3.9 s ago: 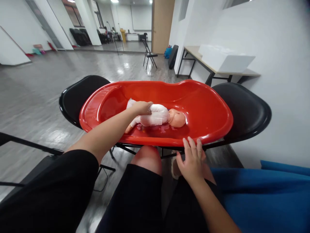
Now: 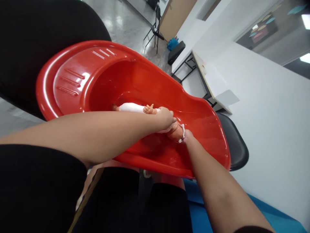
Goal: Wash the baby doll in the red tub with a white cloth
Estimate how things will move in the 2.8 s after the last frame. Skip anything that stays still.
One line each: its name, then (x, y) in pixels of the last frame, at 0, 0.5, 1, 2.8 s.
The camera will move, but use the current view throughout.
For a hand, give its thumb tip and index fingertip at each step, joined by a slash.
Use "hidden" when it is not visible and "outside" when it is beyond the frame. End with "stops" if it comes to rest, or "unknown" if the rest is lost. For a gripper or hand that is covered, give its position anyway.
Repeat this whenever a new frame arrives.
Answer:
white washcloth: hidden hidden (174, 137) (173, 115)

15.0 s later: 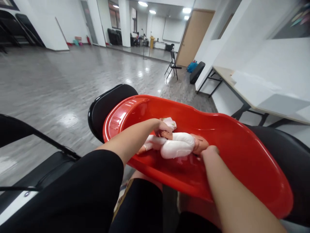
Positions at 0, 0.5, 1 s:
baby doll with white body: (175, 145) (184, 142) (175, 138)
left hand: (172, 136)/(170, 136) (172, 160)/(186, 161) (159, 155)/(167, 160)

